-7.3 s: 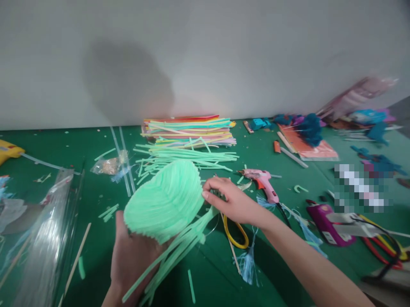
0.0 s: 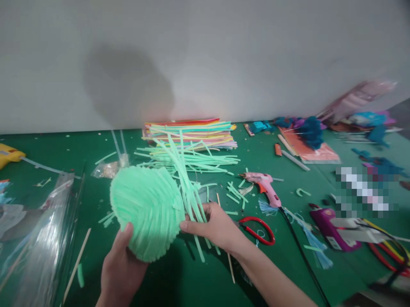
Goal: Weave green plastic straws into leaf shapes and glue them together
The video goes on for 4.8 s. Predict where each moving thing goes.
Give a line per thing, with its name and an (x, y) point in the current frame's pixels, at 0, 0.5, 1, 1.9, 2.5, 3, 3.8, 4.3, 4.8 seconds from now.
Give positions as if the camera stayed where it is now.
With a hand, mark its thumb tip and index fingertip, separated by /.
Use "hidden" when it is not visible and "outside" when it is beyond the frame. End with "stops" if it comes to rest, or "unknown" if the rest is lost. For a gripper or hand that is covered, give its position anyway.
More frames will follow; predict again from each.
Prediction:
green pipe-cleaner leaf on wire frame: (152, 210) (153, 207) (144, 206) (154, 222) (174, 212) (189, 211) (217, 188) (152, 253) (163, 222)
right hand: (179, 225)/(184, 222) (187, 205)/(185, 200) (187, 228)/(179, 220) (216, 226)/(210, 209) (201, 236)/(199, 220) (220, 227)/(209, 214) (231, 227)/(221, 205) (201, 284)/(174, 278) (206, 258)/(176, 245)

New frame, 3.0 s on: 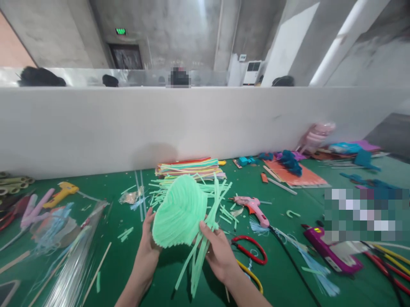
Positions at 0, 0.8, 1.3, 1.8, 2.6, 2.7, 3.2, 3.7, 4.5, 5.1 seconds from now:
green pipe-cleaner leaf on wire frame: (183, 215) (201, 198) (158, 234) (166, 223) (179, 226) stops
left hand: (170, 237)/(158, 213) (156, 220)/(166, 216) (118, 238)/(151, 226) (145, 221)/(155, 210) unknown
right hand: (201, 221)/(198, 219) (209, 222)/(205, 212) (188, 257)/(170, 249) (197, 255)/(174, 235) (198, 215)/(200, 213) (200, 215)/(201, 214) (200, 217)/(199, 221) (194, 234)/(191, 224) (193, 243)/(191, 223) (193, 245)/(190, 224)

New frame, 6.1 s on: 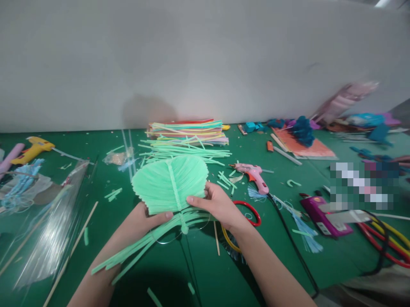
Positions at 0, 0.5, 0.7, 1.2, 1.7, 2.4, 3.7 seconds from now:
green pipe-cleaner leaf on wire frame: (173, 188) (171, 189) (172, 188) (171, 190) (172, 188) (175, 187) (181, 201)
left hand: (173, 210)/(172, 197) (172, 205)/(169, 189) (171, 206)/(170, 192) (173, 207)/(171, 187) (167, 205)/(167, 188) (171, 208)/(166, 210) (123, 195)/(157, 198)
right hand: (187, 200)/(185, 188) (185, 202)/(183, 190) (186, 201)/(185, 190) (185, 202)/(183, 189) (186, 199)/(184, 188) (187, 196)/(187, 187) (195, 191)/(191, 179)

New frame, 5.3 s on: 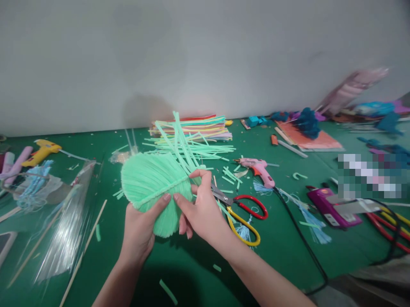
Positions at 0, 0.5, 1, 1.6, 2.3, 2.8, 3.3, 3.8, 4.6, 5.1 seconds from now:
green pipe-cleaner leaf on wire frame: (160, 191) (161, 190) (166, 187) (162, 190) (164, 193) (162, 193) (159, 192) (157, 193) (158, 167) (166, 185)
left hand: (169, 196)/(164, 186) (168, 195)/(161, 185) (151, 183)/(160, 179) (151, 185)/(151, 181) (155, 185)/(153, 183) (153, 185)/(152, 182) (149, 184)/(148, 180) (148, 184)/(146, 179) (157, 188)/(152, 179) (149, 182)/(149, 188)
right hand: (174, 191)/(188, 181) (176, 191)/(188, 177) (179, 189)/(190, 166) (202, 191)/(203, 187) (197, 189)/(196, 201) (199, 192)/(201, 189) (203, 188)/(200, 188) (189, 197)/(192, 206) (189, 189)/(182, 197) (199, 219)/(191, 216)

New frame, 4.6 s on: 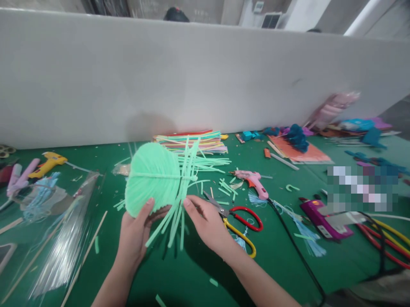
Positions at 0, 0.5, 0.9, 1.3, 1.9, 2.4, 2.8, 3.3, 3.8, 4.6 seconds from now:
green pipe-cleaner leaf on wire frame: (159, 179) (165, 196) (166, 197) (172, 197) (167, 196) (170, 197) (171, 201) (173, 205) (177, 198) (180, 189)
left hand: (157, 199)/(153, 190) (150, 194)/(150, 199) (154, 194)/(151, 210) (170, 207)/(164, 209) (167, 208)/(161, 218) (172, 219)/(173, 209) (155, 209)/(159, 204) (156, 206)/(162, 201) (139, 191)/(164, 195) (163, 216)/(164, 188)
right hand: (187, 200)/(180, 207) (195, 228)/(187, 225) (175, 226)/(178, 229) (174, 225)/(169, 221) (177, 221)/(171, 215) (174, 241)/(176, 236) (209, 196)/(208, 198) (207, 234)/(206, 227) (199, 230)/(195, 234) (195, 222)/(192, 220)

